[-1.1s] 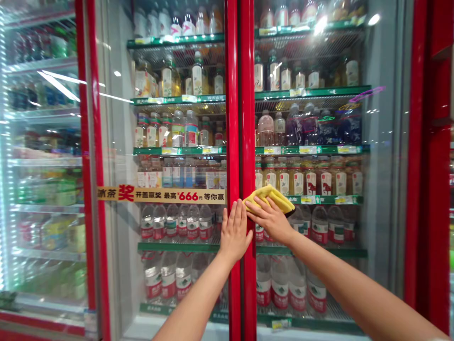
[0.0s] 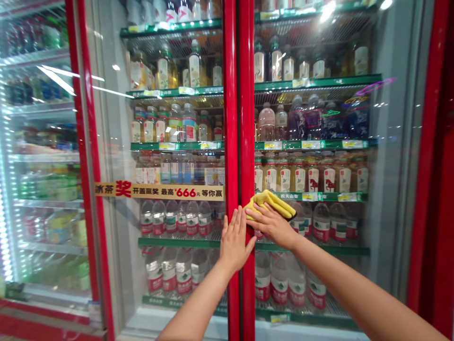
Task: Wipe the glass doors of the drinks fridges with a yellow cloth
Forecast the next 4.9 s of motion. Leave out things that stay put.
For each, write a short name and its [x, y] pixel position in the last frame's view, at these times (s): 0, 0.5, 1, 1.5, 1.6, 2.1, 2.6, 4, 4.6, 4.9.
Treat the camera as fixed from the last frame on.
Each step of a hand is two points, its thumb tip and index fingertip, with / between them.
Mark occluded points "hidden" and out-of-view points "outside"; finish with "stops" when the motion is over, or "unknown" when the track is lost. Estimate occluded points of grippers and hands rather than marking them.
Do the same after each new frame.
yellow cloth with black trim: [270, 205] [276, 178] [278, 173] [295, 170] [311, 183] [329, 193] [339, 199] [385, 192] [416, 182] [416, 212]
left hand: [252, 235]/[244, 211] [254, 216]/[251, 192] [259, 218]/[257, 194] [266, 216]/[264, 193] [268, 217]/[267, 194] [287, 213]/[287, 189] [303, 216]/[305, 193] [334, 218]/[339, 197] [352, 226]/[359, 205] [351, 234]/[361, 213]
right hand: [257, 226]/[243, 221] [262, 192]/[250, 182] [269, 188]/[256, 175] [284, 184]/[271, 168] [293, 190]/[283, 171] [314, 195]/[303, 176] [328, 201]/[313, 187] [374, 198]/[360, 179] [403, 193]/[395, 170] [404, 214]/[394, 193]

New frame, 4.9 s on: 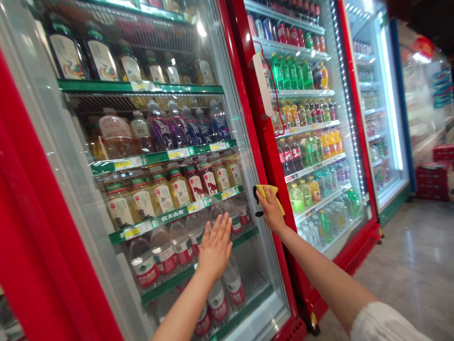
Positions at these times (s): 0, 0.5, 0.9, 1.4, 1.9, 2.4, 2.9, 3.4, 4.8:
yellow cloth with black trim: [269, 199] [271, 222] [256, 224] [247, 228] [232, 231] [214, 240] [197, 253] [173, 265] [149, 296]
left hand: [233, 241]/[233, 218] [229, 255]/[228, 231] [223, 264]/[221, 238] [201, 277]/[197, 250] [177, 290]/[174, 256] [161, 307]/[159, 269] [135, 330]/[139, 288] outside/[116, 316] outside
right hand: [265, 202]/[255, 189] [266, 227]/[255, 214] [252, 231]/[238, 222] [243, 237]/[227, 229] [225, 244]/[209, 239] [204, 259]/[186, 257] [187, 273]/[165, 274] [154, 295]/[130, 296] [138, 331]/[111, 340]

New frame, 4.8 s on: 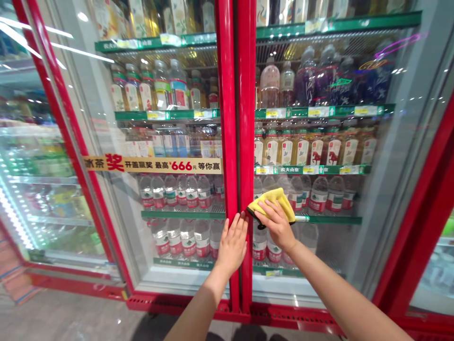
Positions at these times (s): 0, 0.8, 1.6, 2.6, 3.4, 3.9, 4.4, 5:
yellow cloth with black trim: [272, 206] [267, 189] [281, 229] [312, 217] [353, 226] [373, 224] [403, 221] [404, 218]
left hand: [247, 240]/[248, 219] [244, 233]/[240, 210] [252, 245]/[253, 222] [283, 244]/[287, 221] [312, 240]/[323, 218] [320, 241]/[333, 220] [322, 240]/[332, 219] [328, 244]/[339, 225]
right hand: [264, 221]/[251, 216] [255, 205]/[242, 198] [267, 234]/[257, 224] [304, 227]/[291, 215] [343, 230]/[337, 209] [361, 228]/[358, 207] [389, 225]/[391, 205] [390, 230]/[394, 210]

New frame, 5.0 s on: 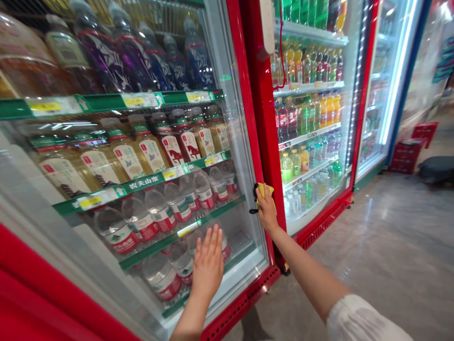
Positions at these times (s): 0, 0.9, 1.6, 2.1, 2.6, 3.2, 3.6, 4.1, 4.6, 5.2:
yellow cloth with black trim: [265, 195] [248, 226] [248, 238] [229, 243] [208, 258] [195, 274] [177, 290] [164, 309] [155, 310] [130, 330]
left hand: [220, 255]/[222, 231] [219, 255]/[221, 233] [203, 279]/[197, 261] [184, 292]/[182, 273] [171, 301]/[169, 282] [158, 321]/[161, 303] outside/[126, 329] outside outside outside
right hand: [262, 207]/[257, 192] [244, 235]/[234, 227] [238, 244]/[236, 229] [221, 253]/[209, 240] [202, 271]/[187, 258] [185, 287]/[172, 280] [168, 306]/[154, 302] [146, 333]/[127, 334] [134, 338]/[115, 338] outside

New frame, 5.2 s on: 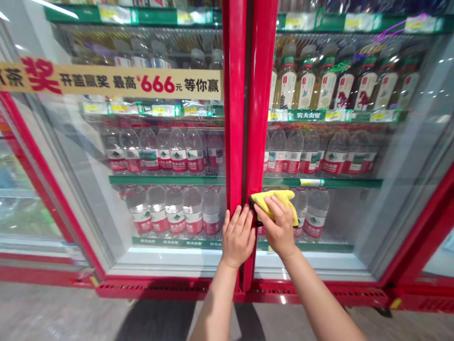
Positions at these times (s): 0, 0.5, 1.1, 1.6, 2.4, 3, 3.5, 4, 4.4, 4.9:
yellow cloth with black trim: [275, 207] [275, 203] [275, 188] [277, 218] [300, 225] [352, 219] [369, 226] [387, 232] [391, 223] [408, 227]
left hand: [250, 228]/[252, 210] [246, 218]/[248, 200] [249, 228]/[249, 210] [254, 244]/[255, 223] [270, 243]/[275, 222] [291, 237]/[296, 217] [296, 234]/[306, 215] [319, 236]/[335, 218] [334, 234]/[355, 217] [347, 234]/[370, 218]
right hand: [266, 217]/[256, 206] [262, 209]/[249, 198] [260, 199]/[247, 190] [263, 230]/[253, 221] [288, 235]/[276, 225] [331, 227]/[321, 210] [343, 229]/[343, 211] [360, 234]/[373, 218] [367, 230]/[381, 213] [386, 227]/[404, 213]

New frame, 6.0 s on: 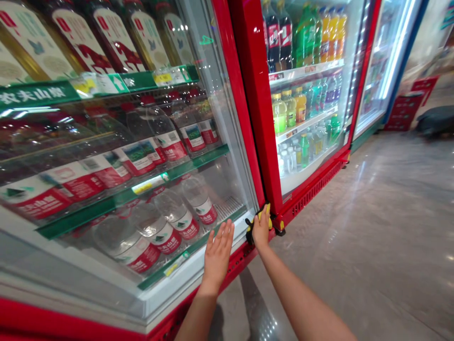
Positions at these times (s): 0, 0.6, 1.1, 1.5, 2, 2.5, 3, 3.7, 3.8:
yellow cloth with black trim: [262, 220] [248, 216] [226, 232] [218, 242] [196, 259] [181, 277] [163, 299] [148, 306] [133, 316]
left hand: [224, 244]/[234, 224] [202, 266]/[213, 244] [166, 302]/[177, 276] [153, 319]/[168, 288] [139, 340]/[155, 304] outside/[132, 332] outside outside outside
right hand: [256, 214]/[265, 201] [234, 224]/[239, 208] [220, 246]/[210, 231] [209, 258]/[195, 244] [189, 279]/[168, 275] [175, 298]/[149, 301] [154, 323]/[121, 336] [145, 337]/outside outside

